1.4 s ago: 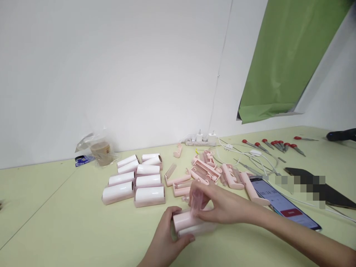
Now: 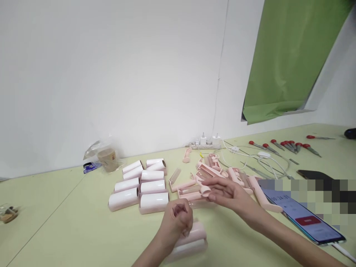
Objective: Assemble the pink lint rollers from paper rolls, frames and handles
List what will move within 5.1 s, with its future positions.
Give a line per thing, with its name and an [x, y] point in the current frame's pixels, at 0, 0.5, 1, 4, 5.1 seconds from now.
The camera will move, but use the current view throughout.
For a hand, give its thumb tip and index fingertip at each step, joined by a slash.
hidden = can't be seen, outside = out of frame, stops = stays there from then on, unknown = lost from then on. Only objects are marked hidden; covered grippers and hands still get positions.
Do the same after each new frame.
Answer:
translucent pink handle tube: [182, 220] [184, 225] [184, 225] [199, 223] [212, 216]
pink handle cap with loop: [205, 191] [180, 202] [180, 209] [198, 207] [214, 203]
left hand: [188, 208]/[187, 223] [164, 192]/[184, 223] [165, 202]/[184, 226] [206, 220]/[208, 211] [182, 217]/[183, 210]
right hand: [209, 195]/[204, 185] [182, 213]/[180, 199] [179, 219]/[184, 216] [203, 178]/[180, 191] [202, 219]/[208, 215]

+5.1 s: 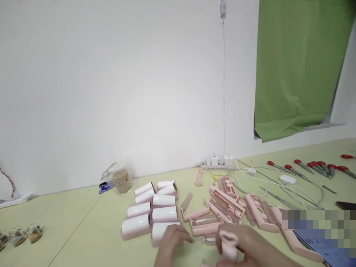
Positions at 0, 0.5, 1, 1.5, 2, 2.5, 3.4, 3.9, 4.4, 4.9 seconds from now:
translucent pink handle tube: [229, 257] [170, 160] stops
pink handle cap with loop: [229, 240] [169, 151] [168, 154] stops
white paper roll: [162, 232] [170, 232] [176, 232] [208, 221] [210, 223] [216, 212] [207, 230] [204, 237] [188, 226] [174, 222]
clear plastic roller cover: [157, 244] [161, 240] [164, 236] [202, 219] [193, 231] [190, 249] [191, 246] stops
round pink roll end cap: hidden hidden hidden hidden hidden hidden [180, 213] [196, 222] hidden hidden
right hand: [218, 259]/[225, 254] [166, 155]/[167, 153] [173, 191]/[172, 188] [207, 207]/[193, 217] [205, 216]/[202, 220] [210, 213]/[210, 208] [203, 234]/[195, 225] [201, 240]/[194, 233] [196, 200]/[193, 201] [186, 195]/[187, 193]

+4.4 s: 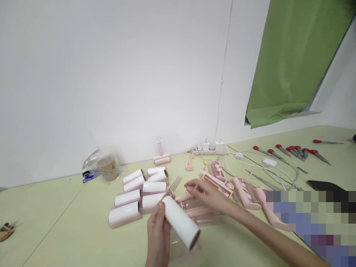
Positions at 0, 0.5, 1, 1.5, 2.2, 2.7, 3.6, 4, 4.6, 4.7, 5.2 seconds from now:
white paper roll: [181, 222] [166, 213] [168, 214] [171, 223] [159, 207] [176, 205] [210, 246] [214, 264] [193, 233] [196, 237] [177, 254]
clear plastic roller cover: [186, 252] [186, 252] [186, 252] [186, 252] [186, 252] [186, 252] [186, 252] [186, 252] [186, 252] [186, 252] [171, 261]
round pink roll end cap: hidden [179, 182] [172, 221] [172, 252] [168, 224] hidden hidden hidden hidden hidden hidden
pink roller frame: [184, 197] [184, 197] [184, 197] [184, 197] [188, 182] [185, 192] [226, 240] [229, 254] [199, 218] [203, 225] [177, 242]
left hand: [164, 203]/[168, 194] [162, 206]/[163, 199] [164, 206]/[170, 202] [162, 204]/[172, 203] [155, 189]/[153, 189] [168, 187]/[163, 184] outside/[215, 233] outside/[223, 254] [206, 247]/[185, 197] outside/[171, 199] [182, 265]/[178, 237]
right hand: [188, 188]/[184, 189] [177, 184]/[178, 180] [173, 215]/[173, 211] [172, 256]/[165, 251] [189, 173]/[179, 177] [183, 188]/[175, 188] [234, 257]/[227, 247] [240, 265]/outside [204, 226]/[197, 214] [201, 217]/[196, 208] [174, 256]/[168, 238]

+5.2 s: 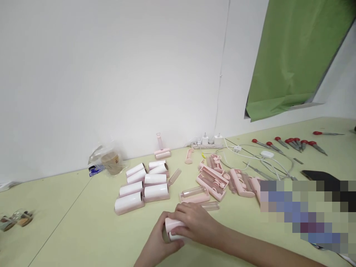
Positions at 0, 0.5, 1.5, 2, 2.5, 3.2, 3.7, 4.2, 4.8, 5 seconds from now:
white paper roll: [176, 234] [193, 238] [199, 242] [198, 245] [201, 250] [192, 252] [195, 248] [193, 247] [199, 247] [199, 248]
clear plastic roller cover: [169, 237] [191, 243] [197, 246] [195, 249] [193, 252] [191, 256] [194, 252] [193, 251] [198, 251] [199, 252]
pink roller frame: [176, 225] [191, 227] [197, 232] [191, 236] [192, 243] [196, 240] [195, 236] [198, 235] [201, 235] [201, 235]
translucent pink handle tube: [209, 206] [200, 208] [196, 222] hidden hidden hidden [194, 223] [189, 219] stops
left hand: [180, 244]/[177, 221] [183, 247]/[182, 223] [190, 252]/[187, 225] [191, 252]/[186, 231] [195, 258]/[184, 242] [185, 253]/[194, 224] [185, 257]/[187, 224] [201, 232]/[188, 188] [182, 199]/[200, 221] [182, 199]/[200, 222]
right hand: [173, 236]/[168, 222] [205, 205]/[206, 204] [203, 221]/[209, 219] [199, 225]/[201, 226] [202, 229]/[207, 230] [201, 234]/[200, 235] [191, 202]/[181, 198] [216, 173]/[212, 176] [230, 177]/[224, 175] [228, 174]/[224, 170]

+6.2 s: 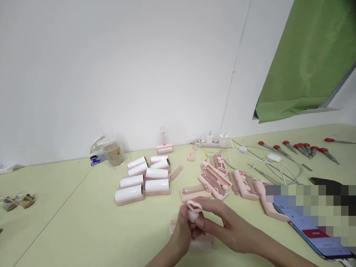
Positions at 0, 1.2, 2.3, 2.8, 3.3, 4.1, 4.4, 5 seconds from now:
pink roller frame: [201, 239] hidden hidden hidden hidden [180, 144] stops
translucent pink handle tube: [195, 227] hidden hidden hidden [195, 227] [180, 138] stops
pink handle cap with loop: [194, 209] [196, 215] hidden hidden [197, 215] [181, 129] stops
white paper roll: [129, 194] [129, 194] [129, 194] [129, 194] [129, 194] [128, 196] [123, 202] [199, 203]
clear plastic roller cover: [130, 202] [130, 202] [130, 202] [130, 202] [130, 202] [129, 203] [125, 211] [188, 205]
left hand: [182, 204]/[199, 226] [200, 218]/[202, 214] unknown
right hand: [197, 219]/[192, 227] [191, 218]/[174, 218] unknown

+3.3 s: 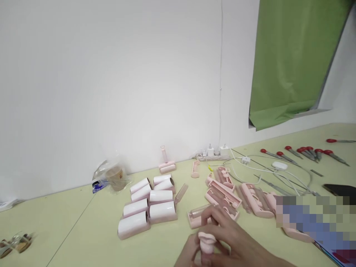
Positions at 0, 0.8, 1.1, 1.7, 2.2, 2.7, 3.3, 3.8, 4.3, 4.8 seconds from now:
translucent pink handle tube: [207, 258] [181, 153] stops
pink handle cap with loop: [207, 242] [180, 145] stops
white paper roll: [133, 223] [132, 224] [128, 233] [209, 226] [215, 215] [214, 225] [215, 247] [188, 206] [200, 211] [193, 225]
clear plastic roller cover: [135, 233] [133, 234] [129, 245] [195, 232] [187, 241] [174, 245] stops
round pink roll end cap: hidden hidden hidden hidden hidden [188, 213] [200, 221] [200, 231] [199, 242] [199, 254]
round pink roll end cap: hidden hidden hidden hidden [202, 216] [203, 227] [207, 262] [209, 199] [213, 196] hidden
left hand: [204, 233]/[211, 229] [133, 226]/[118, 217] [124, 236]/[115, 227] [193, 199]/[184, 197] [176, 237]/[169, 216] [187, 210]/[187, 202] [203, 225]/[206, 215] [176, 206]/[174, 202] [192, 218]/[186, 215] [191, 211]/[180, 198]
right hand: [204, 260]/[203, 250] [175, 145]/[176, 143] [177, 156]/[176, 153] [206, 205]/[195, 217] [213, 198]/[202, 201] [210, 208]/[197, 211] [201, 227]/[204, 258] [209, 217]/[210, 192] [201, 231]/[209, 192] [198, 228]/[188, 182]

